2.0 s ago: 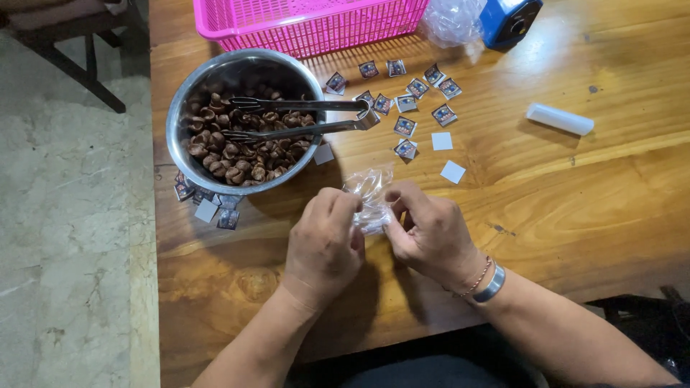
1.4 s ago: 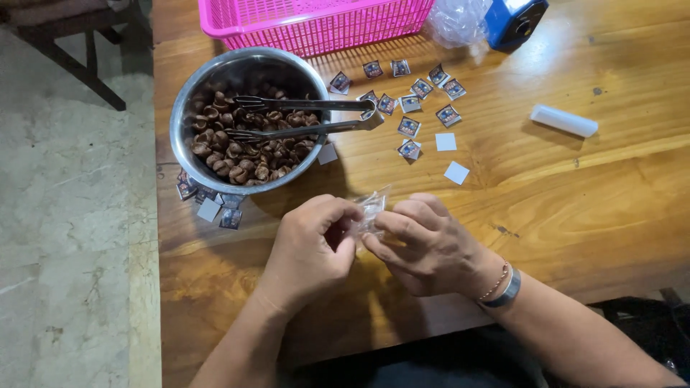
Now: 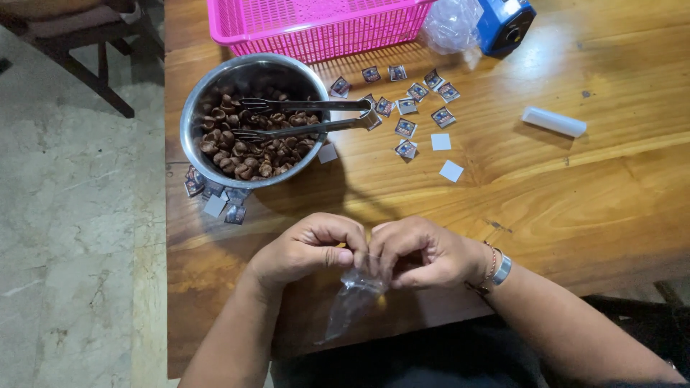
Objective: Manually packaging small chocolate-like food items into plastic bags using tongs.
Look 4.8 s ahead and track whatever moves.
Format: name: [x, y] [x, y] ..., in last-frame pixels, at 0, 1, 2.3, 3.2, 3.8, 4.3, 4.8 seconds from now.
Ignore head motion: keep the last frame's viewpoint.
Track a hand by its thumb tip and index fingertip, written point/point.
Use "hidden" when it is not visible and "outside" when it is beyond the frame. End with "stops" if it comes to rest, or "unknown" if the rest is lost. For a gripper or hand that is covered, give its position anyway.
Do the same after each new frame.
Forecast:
small clear plastic bag: [354, 296] [346, 228] [333, 198] [324, 196] [302, 196] [298, 197] [306, 206]
metal tongs: [307, 117] [307, 117] [286, 123] [283, 115] [313, 71] [358, 125] [376, 128]
left hand: [357, 257]/[360, 268] [363, 251]/[362, 183] [362, 212]/[344, 182] [354, 206]/[338, 175] [337, 204]/[315, 175] [332, 200]/[311, 173] [336, 202]/[318, 165]
right hand: [386, 290]/[381, 289] [381, 237]/[365, 238] [295, 143]/[310, 114] [291, 90]/[317, 102] [326, 55]/[359, 70] [399, 117]/[386, 113] [410, 125]/[388, 111]

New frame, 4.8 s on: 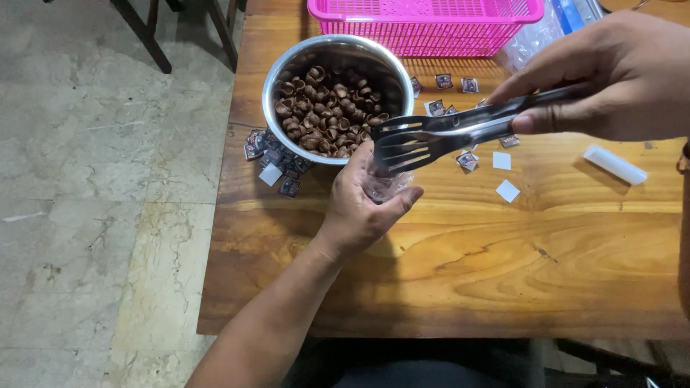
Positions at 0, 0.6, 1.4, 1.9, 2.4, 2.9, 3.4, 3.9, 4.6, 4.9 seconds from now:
small clear plastic bag: [386, 185] [404, 193] [382, 171] [382, 188] [409, 197] [398, 190] [383, 177] [390, 190] [401, 190] [398, 190]
metal tongs: [474, 125] [386, 101] [454, 80] [479, 126] [429, 75] [390, 106] [443, 81] [480, 131] [418, 65] [380, 89]
left hand: [421, 187]/[406, 149] [434, 209]/[421, 177] [416, 186]/[396, 150] [421, 189]/[403, 146] [436, 215]/[425, 175] [429, 203]/[415, 167] [418, 188]/[399, 152] [422, 193]/[405, 151] [429, 203]/[415, 168] [427, 200]/[411, 165]
right hand: [514, 128]/[489, 111] [413, 104]/[420, 93] [504, 74]/[477, 75] [521, 123]/[492, 109] [451, 74]/[452, 60] [410, 106]/[424, 102] [483, 74]/[473, 79] [531, 127]/[502, 113] [452, 67]/[449, 63] [393, 99]/[402, 89]

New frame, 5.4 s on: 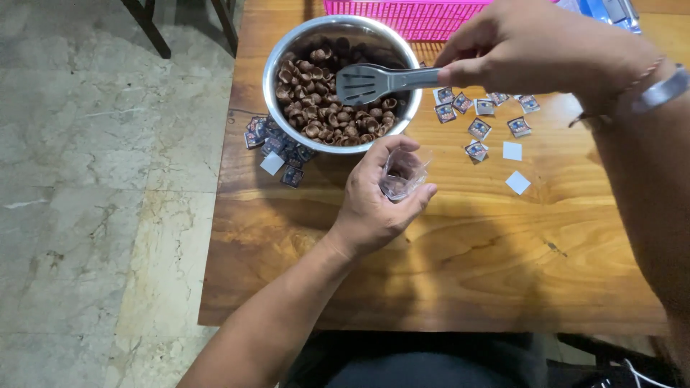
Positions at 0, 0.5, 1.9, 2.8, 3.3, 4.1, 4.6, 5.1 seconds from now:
small clear plastic bag: [402, 176] [400, 182] [401, 174] [400, 177] [399, 201] [408, 189] [414, 195] [416, 191]
metal tongs: [415, 79] [489, 129] [445, 75] [477, 98] [396, 93] [459, 127] [488, 92] [393, 82]
left hand: [433, 187]/[417, 150] [436, 185]/[420, 141] [431, 186]/[414, 148] [430, 190]/[419, 151] [406, 204]/[430, 150] [418, 207]/[412, 153] [421, 220]/[427, 167] [424, 205]/[430, 166]
right hand: [440, 79]/[442, 85] [534, 138]/[507, 113] [482, 75]/[473, 73] [531, 107]/[501, 88] [406, 119]/[424, 81] [434, 166]/[436, 147] [478, 139]/[492, 141] [439, 68]/[426, 75]

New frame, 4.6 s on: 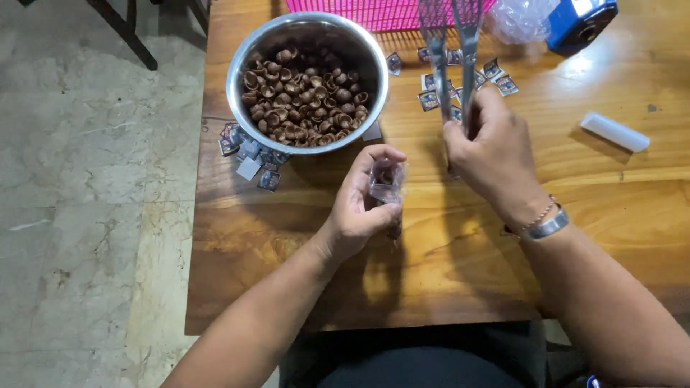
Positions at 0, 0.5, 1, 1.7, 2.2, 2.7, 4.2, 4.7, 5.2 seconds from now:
small clear plastic bag: [387, 186] [387, 183] [402, 177] [418, 170] [417, 168] [417, 173] [417, 217] [403, 209] [389, 176]
metal tongs: [456, 75] [358, 73] [365, 76] stops
left hand: [396, 211]/[398, 158] [396, 197]/[399, 156] [424, 193]/[389, 148] [410, 183]/[413, 159] [407, 177]/[412, 158] [405, 170]/[408, 166] [411, 205]/[407, 204] [402, 241]/[410, 132] [395, 188]/[409, 156]
right hand: [451, 125]/[465, 125] [403, 55]/[390, 64] [422, 221]/[406, 168] [413, 194]/[410, 165] [426, 169]/[416, 158] [407, 192]/[411, 168] [431, 206]/[432, 215] [442, 188]/[442, 205] [418, 169]/[396, 164]

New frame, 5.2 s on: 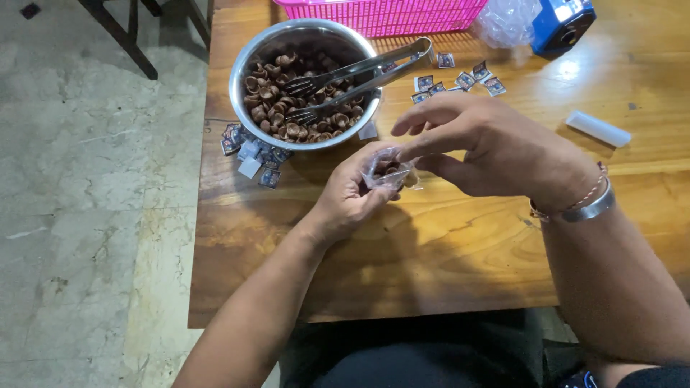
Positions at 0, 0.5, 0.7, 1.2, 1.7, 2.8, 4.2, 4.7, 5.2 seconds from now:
small clear plastic bag: [388, 172] [390, 166] [384, 161] [377, 152] [378, 157] [377, 162] [380, 151] [382, 150] [390, 149]
metal tongs: [361, 80] [353, 83] [353, 91] [396, 72] [469, 95] [478, 110] [490, 67] [495, 77] [397, 59]
left hand: [394, 184]/[407, 153] [399, 186]/[409, 150] [398, 181]/[401, 147] [390, 172]/[389, 136] [395, 172]/[393, 142] [392, 172]/[393, 153] [393, 173]/[388, 128] [393, 172]/[384, 126] [396, 176]/[391, 131]
right hand: [415, 165]/[395, 160] [367, 96]/[376, 75] [361, 102]/[377, 86] [430, 79]/[423, 66] [524, 98]/[499, 81] [515, 116]/[500, 83] [516, 69]/[498, 56] [548, 81]/[524, 53] [424, 65]/[422, 51]

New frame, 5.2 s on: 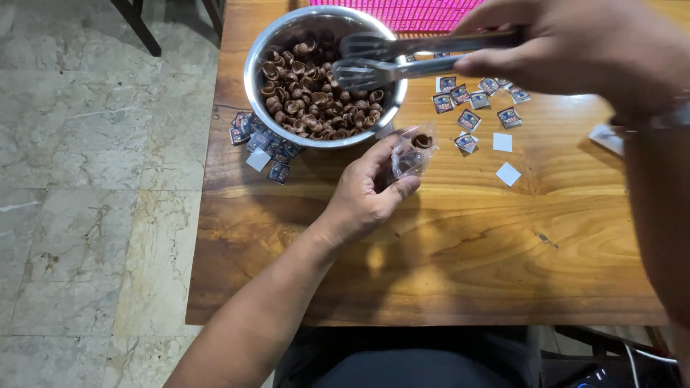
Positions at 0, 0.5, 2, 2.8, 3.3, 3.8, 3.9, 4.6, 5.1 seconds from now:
metal tongs: [429, 56] [399, 70] [514, 92] [411, 72] [433, 62] [527, 98] [527, 89] [511, 24] [395, 67]
left hand: [417, 181]/[415, 133] [413, 175]/[410, 121] [417, 169]/[417, 129] [417, 180]/[418, 137] [411, 171]/[408, 126] [413, 168]/[405, 118] [411, 168]/[405, 119] [413, 172]/[414, 130] [415, 178]/[419, 137]
right hand: [460, 65]/[456, 49] [427, 74]/[423, 68] [578, 94]/[549, 63] [435, 73]/[435, 56] [479, 58]/[470, 58] [585, 103]/[554, 70] [591, 92]/[561, 61] [538, 58]/[523, 44] [418, 69]/[420, 66]

